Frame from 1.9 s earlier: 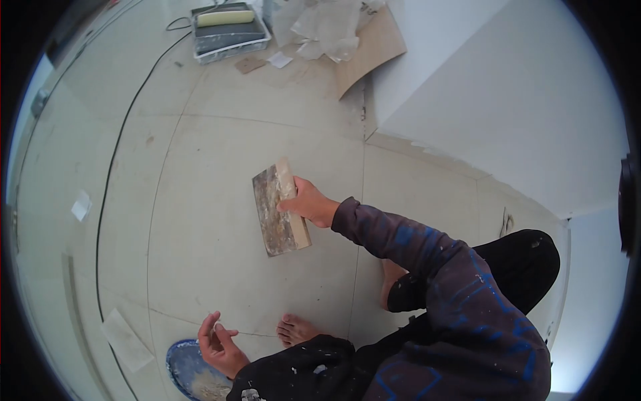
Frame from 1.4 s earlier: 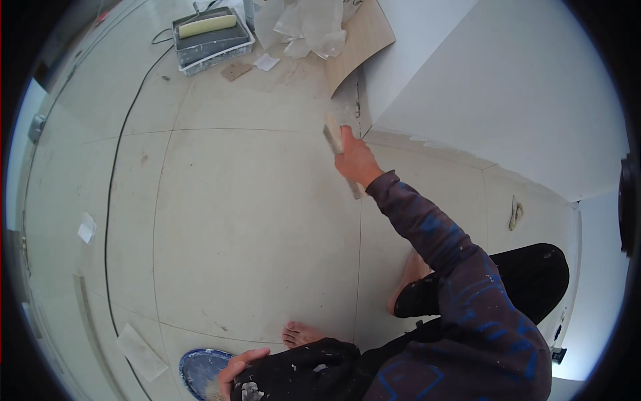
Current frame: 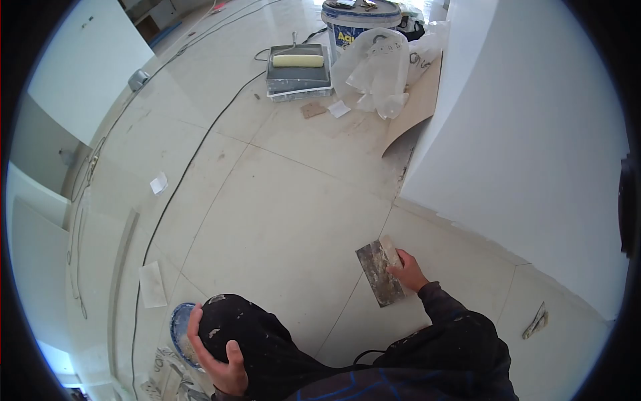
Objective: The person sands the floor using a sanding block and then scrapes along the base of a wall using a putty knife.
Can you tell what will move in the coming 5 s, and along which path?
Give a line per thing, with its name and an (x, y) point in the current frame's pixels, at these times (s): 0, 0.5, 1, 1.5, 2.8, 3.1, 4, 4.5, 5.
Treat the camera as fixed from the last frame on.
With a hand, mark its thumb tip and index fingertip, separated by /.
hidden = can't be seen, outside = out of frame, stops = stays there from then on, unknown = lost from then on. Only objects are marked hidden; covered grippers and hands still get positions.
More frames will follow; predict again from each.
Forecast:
metal putty knife: (535, 320) (535, 320) (535, 320) (535, 320) (535, 320) (535, 320) (538, 319) (558, 317) (543, 304)
left hand: (229, 341)/(198, 311) (184, 316)/(177, 305) (137, 384)/(149, 346) unknown
right hand: (389, 270)/(390, 252) (429, 300)/(429, 291) unknown

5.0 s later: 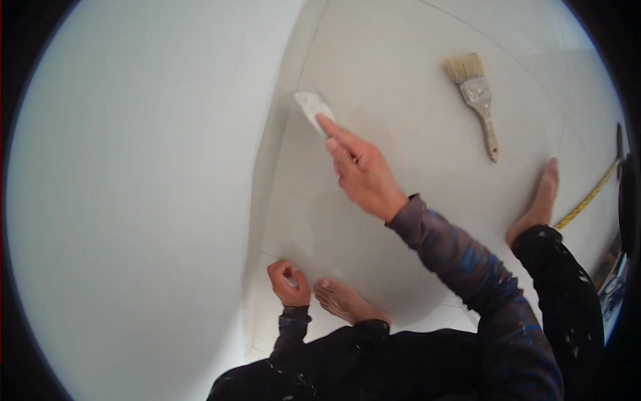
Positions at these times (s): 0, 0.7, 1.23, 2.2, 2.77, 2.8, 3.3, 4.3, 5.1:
metal putty knife: (330, 131) (306, 72) (326, 23) outside outside (335, 3) outside outside (315, 67)
right hand: (327, 143)/(320, 123) (322, 72)/(311, 58) (339, 18)/(327, 13) outside outside (343, 1)/outside outside outside (324, 61)/(314, 51)

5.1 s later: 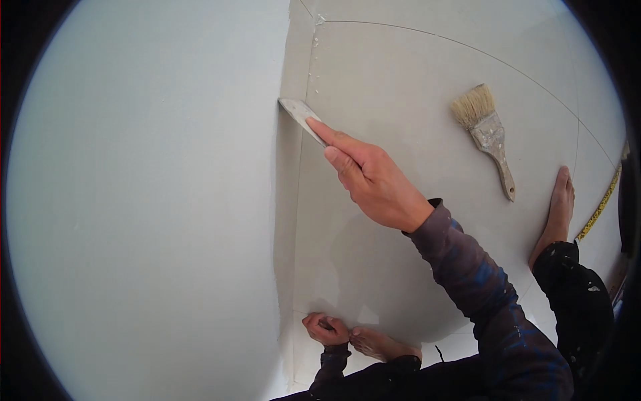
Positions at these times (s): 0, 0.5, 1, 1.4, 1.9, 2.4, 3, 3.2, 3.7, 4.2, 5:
metal putty knife: (320, 139) (319, 98) (325, 42) (332, 65) (329, 60) (330, 40) (331, 68) (328, 79) (328, 76) (326, 117) (328, 99)
right hand: (330, 151)/(316, 130) (327, 111)/(315, 94) (336, 57)/(323, 47) (344, 80)/(328, 71) (342, 67)/(326, 56) (340, 54)/(321, 43) (339, 83)/(322, 71) (340, 80)/(323, 66) (336, 95)/(321, 86) (338, 122)/(321, 104) (340, 111)/(323, 95)

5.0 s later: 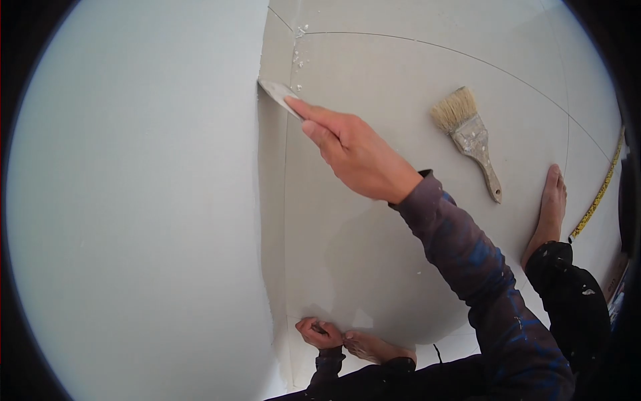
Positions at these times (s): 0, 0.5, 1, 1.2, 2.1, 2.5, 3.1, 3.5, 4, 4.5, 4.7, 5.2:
metal putty knife: (301, 116) (297, 87) (300, 71) (300, 44) (303, 179) (298, 233) (290, 180) (294, 157) (299, 235) (293, 206) (293, 197) (288, 159)
right hand: (311, 129)/(297, 112) (305, 101)/(295, 88) (308, 74)/(296, 62) (306, 57)/(296, 47) (308, 193)/(296, 168) (305, 247)/(291, 219) (297, 196)/(285, 169) (303, 174)/(289, 148) (308, 248)/(290, 221) (303, 219)/(286, 189) (303, 212)/(285, 181) (298, 175)/(282, 146)

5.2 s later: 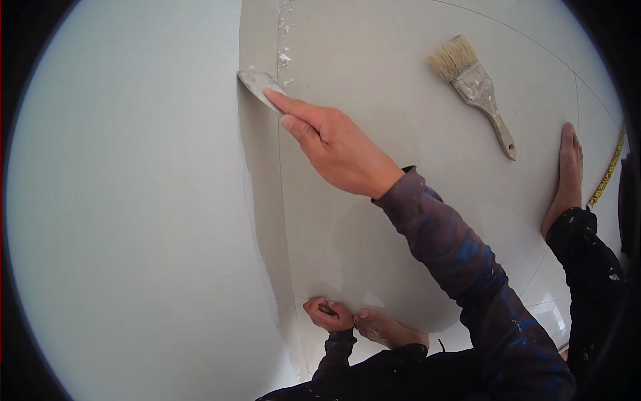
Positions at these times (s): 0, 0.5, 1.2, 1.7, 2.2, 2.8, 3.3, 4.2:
metal putty knife: (280, 108) (284, 98) (284, 117) (283, 88) (281, 72) (290, 148) (300, 255) (282, 170)
right hand: (290, 122)/(275, 98) (291, 105)/(276, 85) (294, 124)/(278, 102) (292, 100)/(278, 85) (288, 87)/(278, 75) (301, 159)/(284, 135) (308, 265)/(288, 236) (293, 193)/(278, 162)

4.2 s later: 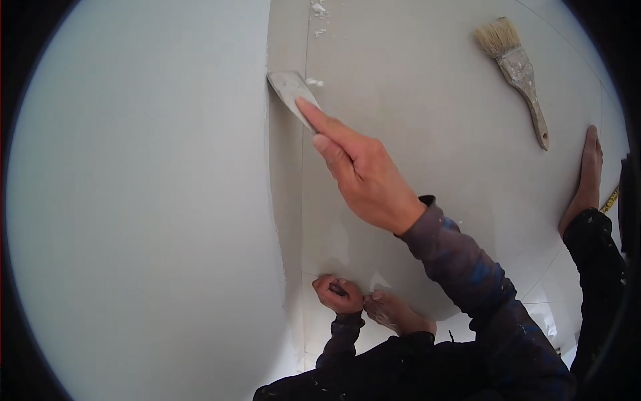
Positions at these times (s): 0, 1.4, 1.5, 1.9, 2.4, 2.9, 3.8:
metal putty knife: (312, 122) (316, 160) (317, 158) (315, 126) (322, 154) (322, 148) (320, 140)
right hand: (324, 150)/(307, 114) (325, 178)/(306, 138) (327, 177)/(307, 138) (325, 147)/(309, 108) (331, 168)/(311, 130) (332, 167)/(311, 128) (329, 160)/(311, 118)

